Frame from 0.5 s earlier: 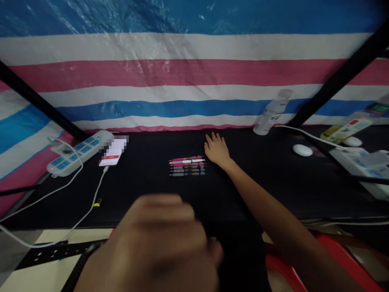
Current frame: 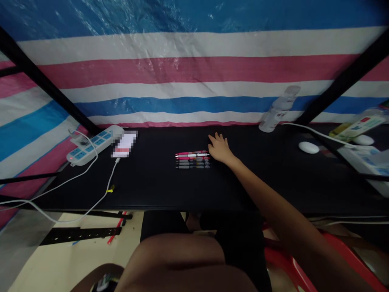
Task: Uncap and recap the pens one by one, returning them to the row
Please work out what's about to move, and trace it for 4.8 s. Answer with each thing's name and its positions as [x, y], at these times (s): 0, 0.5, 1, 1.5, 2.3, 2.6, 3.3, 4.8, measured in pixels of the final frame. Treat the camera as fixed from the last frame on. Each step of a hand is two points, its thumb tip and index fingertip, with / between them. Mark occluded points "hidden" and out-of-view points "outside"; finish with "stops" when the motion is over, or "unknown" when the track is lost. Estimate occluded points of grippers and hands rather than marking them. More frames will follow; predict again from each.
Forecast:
black pen with grey grip: [193, 167] [193, 167] [190, 174] [194, 143] [193, 135] [196, 136] [194, 139] [198, 133]
right hand: [211, 144]/[211, 134] [198, 174]/[190, 163] [200, 173]/[195, 174] [201, 142]/[200, 140] [200, 133]/[201, 132] [202, 134]/[203, 134] [200, 137]/[201, 136] [208, 129]/[209, 130]

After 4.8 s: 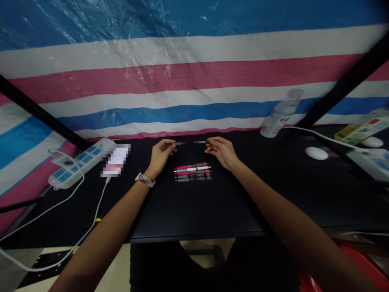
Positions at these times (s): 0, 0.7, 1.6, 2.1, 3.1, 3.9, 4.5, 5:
left hand: [176, 145]/[175, 142] [176, 146]/[174, 142] [176, 147]/[175, 142] [177, 147]/[176, 143] [181, 145]/[182, 145] [184, 150]/[182, 142] [184, 150]/[184, 141] [185, 151]/[185, 147]

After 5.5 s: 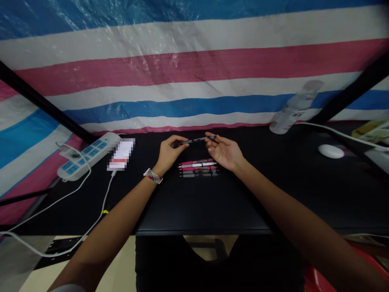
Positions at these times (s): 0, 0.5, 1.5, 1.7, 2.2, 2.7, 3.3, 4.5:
black pen with grey grip: [197, 140] [197, 140] [199, 140] [199, 140] [198, 140] [199, 141] [199, 143] [201, 159]
left hand: [189, 144]/[187, 140] [189, 144]/[187, 140] [191, 145]/[189, 142] [191, 145]/[189, 142] [191, 146]/[189, 142] [191, 146]/[188, 143] [190, 144]/[189, 145] [196, 158]/[196, 158]
right hand: [214, 136]/[208, 132] [212, 136]/[210, 133] [211, 136]/[210, 132] [215, 132]/[210, 133] [214, 134]/[210, 133] [212, 138]/[211, 134] [208, 140]/[208, 142] [208, 156]/[204, 158]

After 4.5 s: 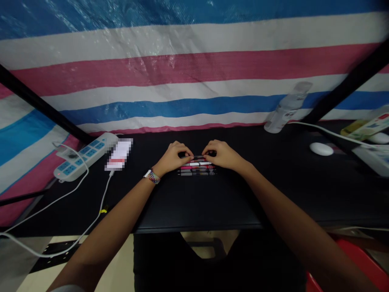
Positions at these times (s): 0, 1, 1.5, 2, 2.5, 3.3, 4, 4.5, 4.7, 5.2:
black pen with grey grip: [197, 174] [192, 182] [193, 170] [196, 152] [197, 143] stops
left hand: [193, 157]/[193, 157] [192, 153]/[192, 156] [188, 145]/[191, 151] [198, 153]/[197, 152] [189, 144]/[189, 144] [188, 144]/[189, 144] [189, 146]/[191, 148] [185, 140]/[185, 142] stops
right hand: [206, 155]/[202, 157] [192, 182]/[196, 180] [195, 171]/[197, 172] [199, 154]/[198, 153] [206, 141]/[206, 141] [205, 140]/[205, 140] [206, 139]/[206, 139] stops

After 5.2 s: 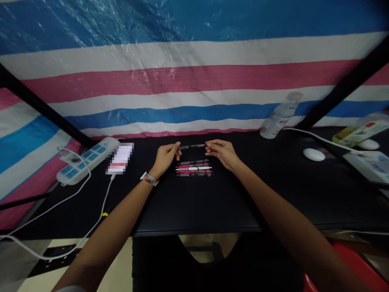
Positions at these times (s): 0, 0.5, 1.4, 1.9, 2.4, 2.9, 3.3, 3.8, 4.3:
black pen with grey grip: [194, 146] [198, 143] [202, 141] [201, 141] [195, 146] stops
left hand: [183, 144]/[182, 148] [178, 143]/[178, 142] [177, 143]/[177, 141] [179, 143]/[179, 141] [184, 146]/[183, 147] [185, 145]/[183, 145] [184, 147]/[185, 141] [187, 150]/[185, 150] [187, 152]/[187, 149]
right hand: [206, 143]/[206, 143] [209, 140]/[209, 141] [213, 138]/[215, 139] [212, 139]/[212, 140] [207, 142]/[207, 142] [207, 141]/[208, 143] [205, 142]/[206, 143] stops

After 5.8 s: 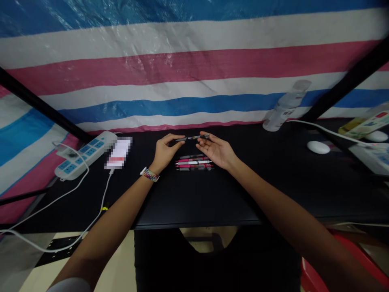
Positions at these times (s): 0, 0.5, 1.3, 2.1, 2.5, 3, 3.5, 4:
black pen with grey grip: [193, 138] [193, 137] [194, 138] [193, 138] [194, 138] [194, 137] [195, 146] [196, 152]
left hand: [185, 142]/[185, 137] [185, 142]/[185, 137] [185, 142]/[186, 138] [185, 143]/[186, 138] [186, 143]/[186, 139] [185, 141]/[186, 142] [188, 148]/[188, 148] [188, 153]/[190, 153]
right hand: [208, 134]/[202, 132] [208, 134]/[204, 131] [210, 134]/[204, 133] [210, 133]/[205, 132] [210, 133]/[205, 132] [209, 132]/[204, 132] [205, 146]/[203, 146] [206, 151]/[202, 153]

